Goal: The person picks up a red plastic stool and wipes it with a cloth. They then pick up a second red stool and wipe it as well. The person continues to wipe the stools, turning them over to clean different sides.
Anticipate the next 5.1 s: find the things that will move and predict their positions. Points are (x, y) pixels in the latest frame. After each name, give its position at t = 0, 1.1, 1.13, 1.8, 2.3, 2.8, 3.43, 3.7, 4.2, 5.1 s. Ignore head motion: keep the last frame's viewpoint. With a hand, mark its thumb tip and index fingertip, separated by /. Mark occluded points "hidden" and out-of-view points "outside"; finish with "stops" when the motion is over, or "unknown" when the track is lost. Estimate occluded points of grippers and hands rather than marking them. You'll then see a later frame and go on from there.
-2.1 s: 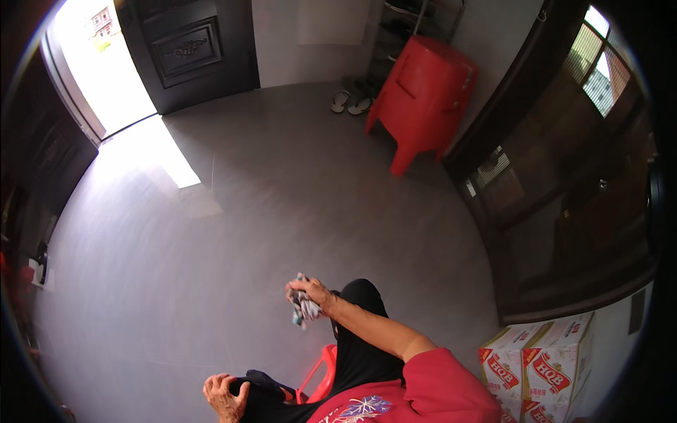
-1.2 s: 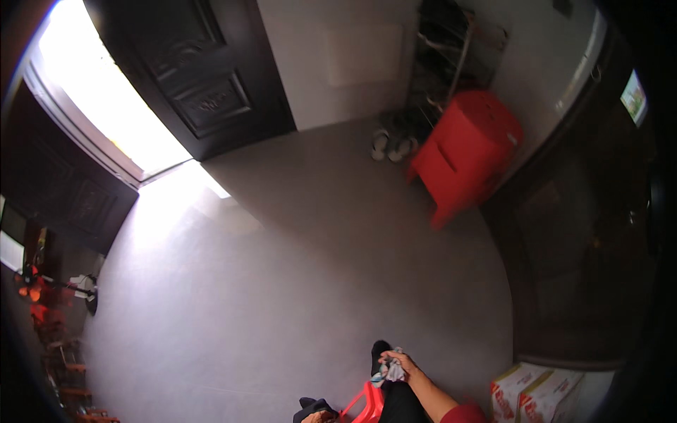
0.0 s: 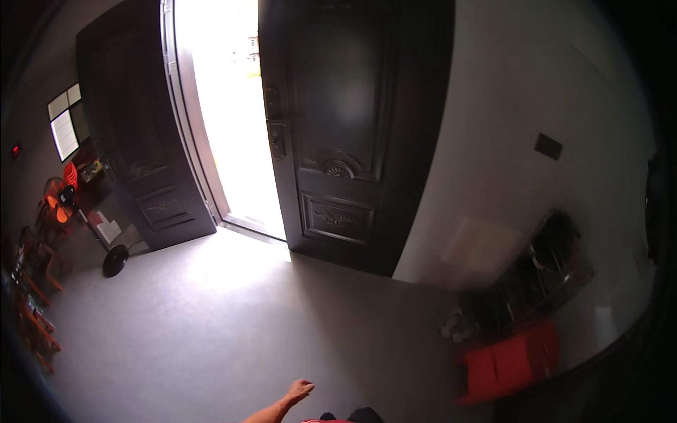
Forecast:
grey patterned cloth: hidden hidden hidden (346, 358) (393, 357) (354, 402) outside outside (473, 394) (552, 304)
dark panelled door: (349, 132) (344, 116) (344, 116) (336, 117) (347, 105) (348, 93) (404, 107) (444, 120) (517, 128) (545, 165)
tall red plastic stool: (510, 363) (510, 363) (510, 363) (510, 363) (510, 363) (510, 363) (510, 363) (510, 363) (510, 363) (514, 296)
left hand: (313, 386)/(312, 386) (275, 126)/(282, 131) (278, 124)/(285, 128) (280, 131)/(281, 133) (289, 130)/(289, 122) (337, 127)/(337, 126) (395, 155)/(361, 120) (444, 165)/(409, 131) (525, 165)/(516, 139) (553, 175)/(550, 157)
right hand: outside (363, 368)/(356, 371) (357, 368)/(350, 371) (354, 344)/(350, 349) (395, 342)/(392, 348) (358, 392)/(360, 396) (375, 418)/outside outside (478, 383)/(477, 386) (556, 293)/(554, 298)

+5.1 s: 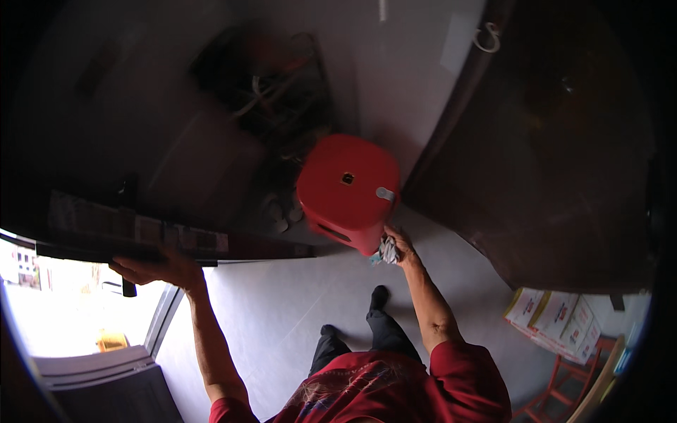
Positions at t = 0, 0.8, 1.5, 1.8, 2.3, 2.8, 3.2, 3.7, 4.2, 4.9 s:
grey patterned cloth: (387, 251) (392, 239) (389, 294) (413, 293) (429, 219) (449, 192) (418, 224) (376, 262) (338, 294) (350, 307)
dark panelled door: (137, 233) (147, 202) (158, 181) (194, 208) stops
tall red plastic stool: (348, 188) (352, 197) (374, 237) (378, 239) (375, 238) (377, 215) (355, 203) (321, 248) (335, 334) (357, 346)
left hand: (160, 239)/(116, 258) (178, 177)/(129, 194) (201, 147)/(145, 159) (235, 195)/(199, 195) (342, 245)/(339, 254) (333, 233)/(326, 245) (314, 247)/(311, 245) (309, 313)/(306, 310) (331, 373)/(335, 380) (347, 374)/(349, 379)
right hand: (385, 228)/(387, 232) (388, 217)/(385, 211) (394, 273)/(396, 270) (413, 268)/(418, 269) (408, 207)/(408, 205) (422, 179)/(422, 181) (419, 153)/(398, 136) (327, 191)/(316, 190) (329, 309)/(329, 308) (346, 322)/(343, 321)

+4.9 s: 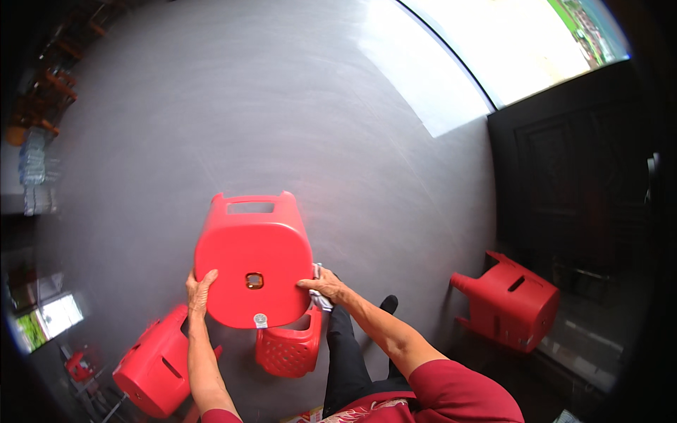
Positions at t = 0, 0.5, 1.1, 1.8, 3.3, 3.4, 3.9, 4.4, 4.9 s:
grey patterned cloth: (320, 291) (294, 285) (457, 358) (516, 353) (532, 292) (516, 284) (436, 245) (415, 243) (452, 301)
tall red plastic stool: (510, 302) (510, 302) (510, 302) (506, 308) (464, 239) (446, 235) (364, 221) (350, 220) (347, 214)
left hand: (216, 271)/(207, 261) (234, 285)/(205, 269) (359, 280)/(348, 261) (526, 303)/(517, 290) (444, 254)/(427, 240) (425, 252)/(406, 237) (337, 239)/(319, 233) (320, 233)/(304, 228) (333, 220)/(301, 209)
right hand: (300, 282)/(299, 271) (279, 284)/(294, 275) (458, 347)/(458, 351) (526, 338)/(520, 336) (530, 276)/(520, 273) (514, 267)/(505, 266) (427, 226)/(422, 228) (407, 227)/(406, 225) (449, 290)/(449, 292)

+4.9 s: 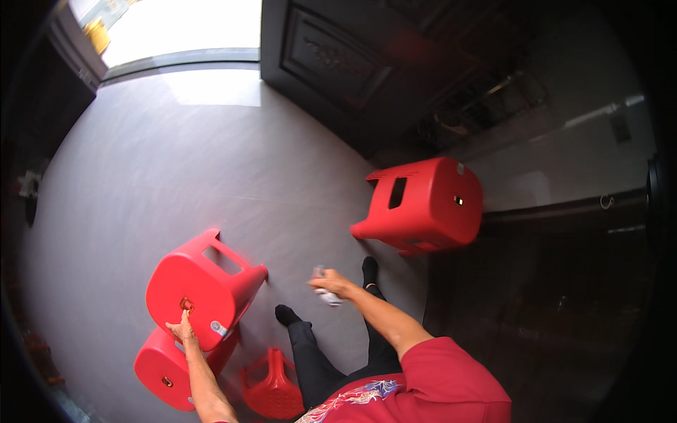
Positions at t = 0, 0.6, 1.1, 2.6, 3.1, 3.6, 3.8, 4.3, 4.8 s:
grey patterned cloth: (326, 289) (471, 246) (467, 243) (446, 275) (439, 259) (353, 348) (306, 384) outside (204, 403)
tall red plastic stool: (425, 205) (434, 204) (429, 210) (308, 298) (299, 306) outside hidden hidden outside
left hand: (185, 312)/(165, 322) (415, 205)/(391, 203) (413, 210)/(388, 209) (248, 336)/(258, 320) (245, 354)/(255, 338) unknown
right hand: (311, 284)/(315, 284) (469, 228)/(469, 233) (465, 225)/(457, 222) (415, 242)/(402, 243) (394, 232)/(398, 232) (507, 393)/(509, 287) outside outside/(150, 409) (188, 409)/(184, 394)

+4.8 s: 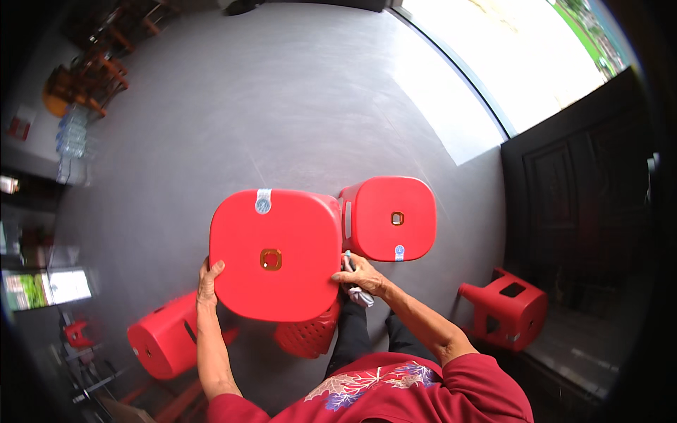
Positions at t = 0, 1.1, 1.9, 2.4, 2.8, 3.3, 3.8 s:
grey patterned cloth: (355, 287) (328, 275) (444, 334) (492, 328) (496, 327) (503, 330) (511, 332)
tall red plastic stool: (391, 218) (391, 218) (391, 218) (391, 218) (417, 232) (443, 226) (455, 218)
tall red plastic stool: (276, 255) (288, 238) (304, 248) (335, 256) stops
tall red plastic stool: (508, 310) (508, 310) (508, 310) (522, 314) (523, 310) (532, 304) (539, 293)
left hand: (222, 262)/(223, 250) (240, 242)/(244, 244) (291, 260)/(266, 248) (377, 244)/(358, 256) (389, 238)/(378, 244) (419, 250)/(409, 251) (447, 251)/(434, 256)
right hand: (334, 278)/(331, 263) (312, 265)/(323, 260) (450, 320)/(448, 324) (506, 333)/(499, 329) (511, 334)/(506, 328) (520, 334)/(513, 326) (532, 331)/(521, 323)

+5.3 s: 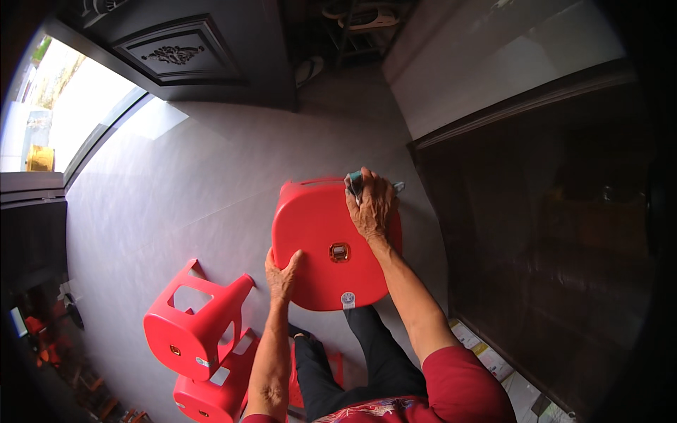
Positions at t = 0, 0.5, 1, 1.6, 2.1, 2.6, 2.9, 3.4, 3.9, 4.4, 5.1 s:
grey patterned cloth: (360, 185) (407, 235) (432, 223) (469, 241) (211, 409) (149, 296) (209, 256) (241, 255) (238, 241) (357, 323) (343, 379)
tall red plastic stool: (333, 245) (339, 243) (357, 244) (335, 284) (189, 364) (153, 297) (174, 273) (191, 251) (189, 233) (190, 218) (190, 218)
tall red plastic stool: hidden hidden hidden hidden hidden (203, 361) (203, 361) (203, 361) (203, 361) (241, 410) outside
left hand: (299, 252)/(283, 245) (291, 248)/(280, 253) (305, 255)/(291, 260) (246, 313)/(253, 293) (159, 380)/(166, 365) (137, 354)/(142, 330) (141, 309)/(144, 299) (137, 256)/(145, 252) (141, 255)/(136, 231) (184, 326)/(175, 312) (247, 395)/(244, 384)
right hand: (350, 190)/(365, 170) (407, 223)/(396, 226) (430, 215)/(414, 216) (466, 221)/(442, 214) (193, 411)/(187, 376) (135, 304)/(142, 288) (198, 248)/(203, 250) (234, 241)/(241, 246) (228, 223)/(233, 232) (337, 317)/(354, 308) (313, 373)/(325, 369)

